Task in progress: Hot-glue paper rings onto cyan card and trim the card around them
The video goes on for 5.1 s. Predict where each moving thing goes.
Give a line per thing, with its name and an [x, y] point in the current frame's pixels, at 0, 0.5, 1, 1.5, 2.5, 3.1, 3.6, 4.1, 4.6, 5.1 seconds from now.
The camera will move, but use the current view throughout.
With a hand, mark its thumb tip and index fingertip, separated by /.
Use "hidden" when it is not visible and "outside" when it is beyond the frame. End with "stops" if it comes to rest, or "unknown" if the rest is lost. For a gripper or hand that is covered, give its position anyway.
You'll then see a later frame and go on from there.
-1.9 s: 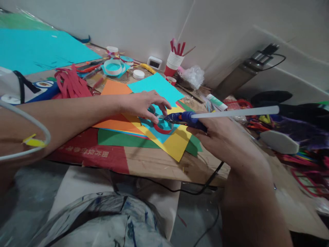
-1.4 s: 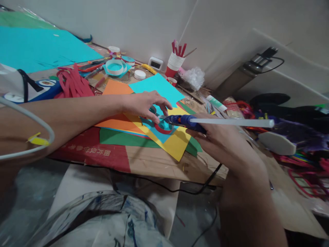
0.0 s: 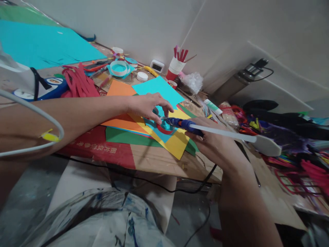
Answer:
blue hot glue gun: [185, 125] [184, 125] [185, 126] [192, 127] [195, 124] [174, 112] [170, 114] [176, 112] [188, 126] [189, 127]
left hand: [160, 124]/[172, 114] [160, 123]/[171, 114] [160, 124]/[171, 114] [160, 123]/[171, 114] [160, 93]/[158, 95] [151, 95]/[152, 101] [151, 98]/[150, 104] [151, 99]/[149, 104] [155, 97]/[152, 99] [155, 99]/[152, 102]
right hand: [189, 131]/[185, 130] [188, 131]/[183, 130] [190, 132]/[185, 130] [195, 132]/[191, 132] [193, 131]/[193, 133] [174, 120]/[171, 117] [171, 119]/[169, 118] [177, 119]/[173, 115] [188, 134]/[184, 128] [188, 134]/[185, 130]

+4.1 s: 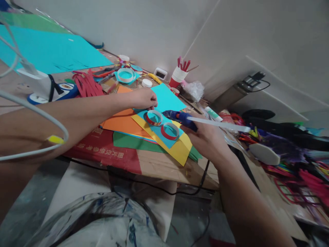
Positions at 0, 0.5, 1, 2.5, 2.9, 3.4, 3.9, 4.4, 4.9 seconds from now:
blue hot glue gun: [181, 119] [201, 135] [199, 134] [224, 113] [210, 116] [214, 121] stops
yellow and red scissors: hidden hidden hidden [211, 132] [211, 132] [211, 132] [211, 132] [211, 130] [224, 129]
left hand: [156, 105]/[154, 109] [160, 104]/[157, 105] [160, 106]/[156, 108] [158, 105]/[156, 106] [155, 99]/[154, 101] [144, 100]/[142, 93] [144, 101]/[142, 95] [144, 101]/[141, 94] [144, 101]/[143, 88]
right hand: [182, 126]/[177, 122] [192, 141]/[188, 135] [192, 141]/[189, 137] [207, 114]/[209, 117] [206, 118]/[207, 121] [210, 121]/[206, 123] [225, 122]/[225, 121] [208, 129]/[214, 127] [233, 130]/[239, 125]

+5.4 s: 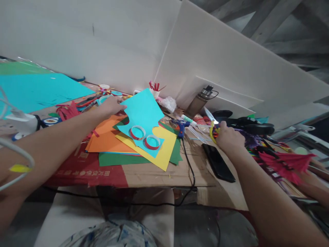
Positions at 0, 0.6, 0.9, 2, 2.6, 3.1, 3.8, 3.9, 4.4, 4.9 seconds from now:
yellow and red scissors: [213, 126] [213, 121] [177, 122] [178, 122] [173, 115] [170, 112] [159, 121] [158, 121] [156, 120] [153, 117]
cyan card sheet: [142, 117] [146, 107] [149, 101] [148, 114] [161, 100] [154, 91] [151, 89] [151, 89] [152, 87] [154, 87]
red and white paper ring: [152, 142] [153, 139] [142, 143] [154, 130] [156, 106] [145, 94] [134, 90] [135, 91] [133, 87] [133, 86]
red and white paper ring: [137, 133] [137, 125] [130, 126] [143, 109] [158, 88] [151, 78] [142, 78] [142, 78] [142, 75] [145, 74]
left hand: [129, 108]/[128, 106] [127, 91]/[125, 93] [125, 90]/[122, 91] [122, 81]/[137, 96] [156, 121]/[155, 106] [141, 104]/[137, 95] [130, 102]/[126, 95] [131, 102]/[128, 95] [126, 99]/[125, 91] [126, 99]/[124, 91]
right hand: [218, 132]/[220, 126] [196, 117]/[199, 116] [167, 121]/[169, 118] [163, 124]/[174, 117] [166, 105]/[177, 108] [159, 108]/[163, 108] [148, 117]/[149, 121] [149, 117]/[151, 124] [147, 114]/[149, 123] [145, 113]/[150, 124]

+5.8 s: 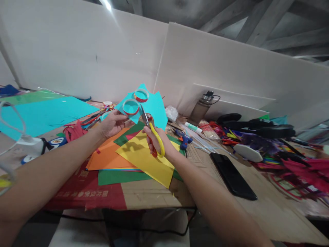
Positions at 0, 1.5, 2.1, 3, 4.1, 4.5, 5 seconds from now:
cyan card sheet: [149, 106] [151, 109] [152, 109] [153, 112] [153, 112] [155, 114] [151, 115]
red and white paper ring: [131, 107] [132, 113] [132, 114] [132, 115] [131, 114] [129, 115] [125, 115]
red and white paper ring: [141, 95] [143, 99] [142, 100] [143, 102] [142, 101] [142, 103] [138, 105]
left hand: [129, 117]/[129, 109] [125, 109]/[129, 109] [125, 110]/[129, 111] [125, 111]/[129, 111] [125, 111]/[128, 112] [124, 111]/[127, 112] [121, 109]/[126, 110]
right hand: [142, 127]/[143, 134] [141, 131]/[147, 137] [141, 132]/[148, 138] [146, 131]/[148, 138] [141, 131]/[147, 139] [142, 133]/[149, 139] [145, 132]/[145, 139]

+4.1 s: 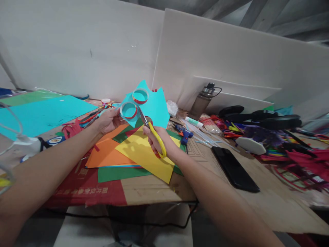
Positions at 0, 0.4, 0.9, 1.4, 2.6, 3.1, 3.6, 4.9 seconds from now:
cyan card sheet: [151, 107] [153, 110] [149, 111] [147, 110] [147, 116] [149, 107] stops
red and white paper ring: [129, 110] [127, 112] [123, 112] [121, 112] [126, 109] [122, 105] stops
red and white paper ring: [140, 96] [139, 99] [136, 100] [134, 100] [136, 101] [136, 93] stops
left hand: [122, 108]/[126, 109] [122, 107]/[124, 108] [118, 106]/[123, 107] [117, 106]/[123, 106] [124, 104]/[127, 104] [117, 103]/[122, 101] [117, 105]/[120, 104] [116, 105]/[121, 104]

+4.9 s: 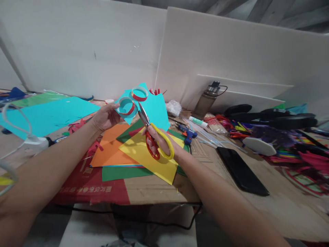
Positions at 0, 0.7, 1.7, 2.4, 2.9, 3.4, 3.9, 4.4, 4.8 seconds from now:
yellow and red scissors: [152, 129] [152, 130] [152, 131] [152, 131] [152, 130] [151, 130] [150, 131] [150, 133] [149, 136]
cyan card sheet: [153, 108] [153, 109] [160, 115] [165, 117] [165, 114] [161, 119] [162, 121] [163, 126] [152, 140]
red and white paper ring: [126, 106] [124, 107] [127, 114] [127, 114] [127, 114] [128, 118] [128, 121] [128, 125] [127, 129]
red and white paper ring: [139, 94] [139, 95] [144, 102] [144, 103] [145, 102] [144, 106] [146, 110] [146, 116] [142, 122]
left hand: [119, 105]/[124, 104] [118, 106]/[123, 103] [122, 112]/[125, 112] [122, 112]/[122, 112] [122, 112]/[120, 115] [128, 107]/[129, 110] [131, 110]/[130, 116] [131, 114]/[129, 119] [131, 119]/[127, 123]
right hand: [147, 124]/[145, 135] [146, 126]/[145, 137] [144, 127]/[144, 137] [143, 129]/[145, 139] [140, 129]/[149, 137] [141, 129]/[148, 138] [140, 130]/[147, 139] [139, 132]/[147, 140] [138, 134]/[146, 144]

